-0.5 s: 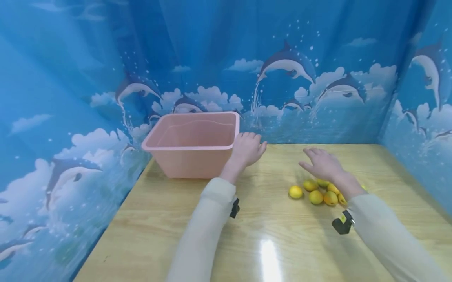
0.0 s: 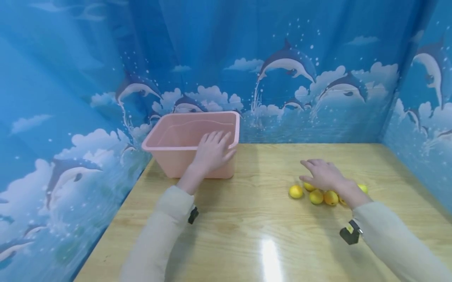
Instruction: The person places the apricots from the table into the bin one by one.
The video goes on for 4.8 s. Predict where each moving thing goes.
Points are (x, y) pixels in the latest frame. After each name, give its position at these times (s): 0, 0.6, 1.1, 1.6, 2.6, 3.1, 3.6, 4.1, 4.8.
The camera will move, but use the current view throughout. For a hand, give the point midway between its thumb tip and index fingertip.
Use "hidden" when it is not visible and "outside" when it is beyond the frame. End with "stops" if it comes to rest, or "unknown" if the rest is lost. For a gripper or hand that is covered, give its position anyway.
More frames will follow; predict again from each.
yellow apricot: (296, 192) (296, 192) (295, 191) (295, 190) (291, 177) (289, 171) (280, 154) (271, 147) (248, 133)
left hand: (232, 141) (187, 151) (179, 152) (182, 152) (181, 149) unknown
right hand: (300, 169) (294, 181) (291, 188) (293, 192) (289, 180) (287, 173) (278, 156) (270, 149) (246, 136)

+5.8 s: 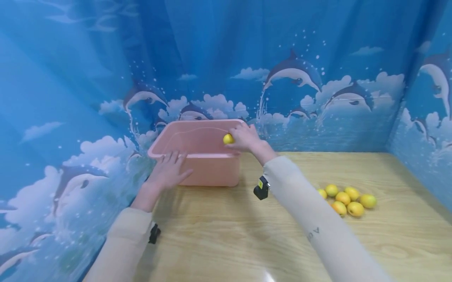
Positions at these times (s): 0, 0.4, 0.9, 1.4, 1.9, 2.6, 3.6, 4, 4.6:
yellow apricot: (229, 139) (226, 143) (223, 148) (219, 153) (219, 153) hidden hidden hidden hidden
yellow apricot: (321, 194) (321, 194) (321, 194) (321, 194) (321, 194) (320, 194) (305, 183) (295, 176) (274, 157)
right hand: (226, 141) (229, 138) (257, 148) (292, 163) (315, 181) (317, 196) (302, 184) (292, 178) (271, 160)

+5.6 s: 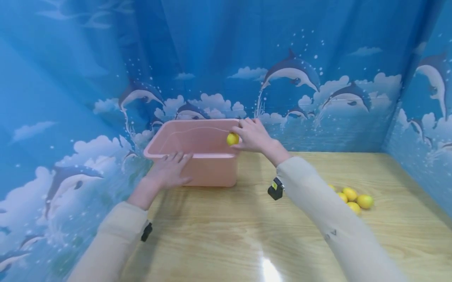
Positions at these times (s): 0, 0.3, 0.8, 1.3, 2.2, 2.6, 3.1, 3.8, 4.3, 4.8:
yellow apricot: (233, 139) (227, 142) (206, 147) (184, 153) stops
yellow apricot: (331, 189) (331, 189) (331, 189) (331, 189) (331, 189) (331, 189) (332, 191) (328, 188) (324, 181) (313, 174)
right hand: (230, 141) (224, 142) (230, 141) (249, 149) (307, 168) (321, 179) (327, 187) (324, 189) (320, 183) (309, 176)

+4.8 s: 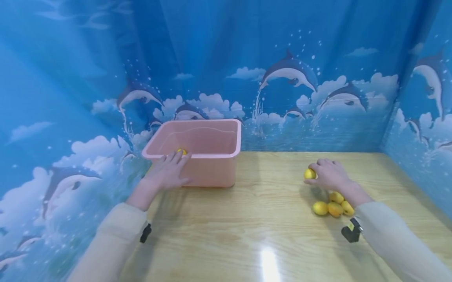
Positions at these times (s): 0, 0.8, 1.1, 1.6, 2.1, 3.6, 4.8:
yellow apricot: (310, 174) (282, 154) (271, 145) (250, 139) (233, 138) hidden hidden
right hand: (307, 176) (280, 157) (269, 148) (247, 142) (229, 140) (242, 156) (305, 188)

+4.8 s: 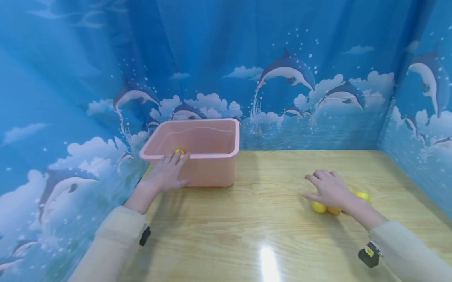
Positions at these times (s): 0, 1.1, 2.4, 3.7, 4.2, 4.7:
yellow apricot: (319, 206) (318, 205) (289, 168) (250, 143) (236, 137) (220, 139)
right hand: (304, 186) (315, 208) (287, 172) (247, 146) (234, 140) (218, 142)

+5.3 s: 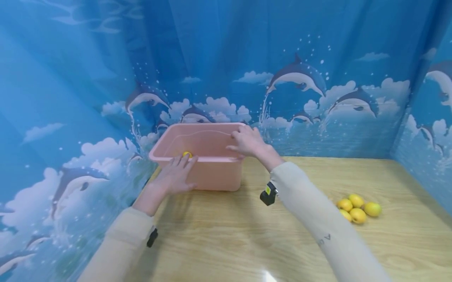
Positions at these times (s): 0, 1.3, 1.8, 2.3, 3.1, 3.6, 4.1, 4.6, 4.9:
yellow apricot: (356, 201) (356, 201) (356, 201) (356, 201) (356, 198) (355, 191) (344, 182) (329, 178) (320, 174)
right hand: (228, 143) (308, 184) (337, 190) (355, 195) (355, 198) (352, 192) (340, 183) (327, 179) (320, 176)

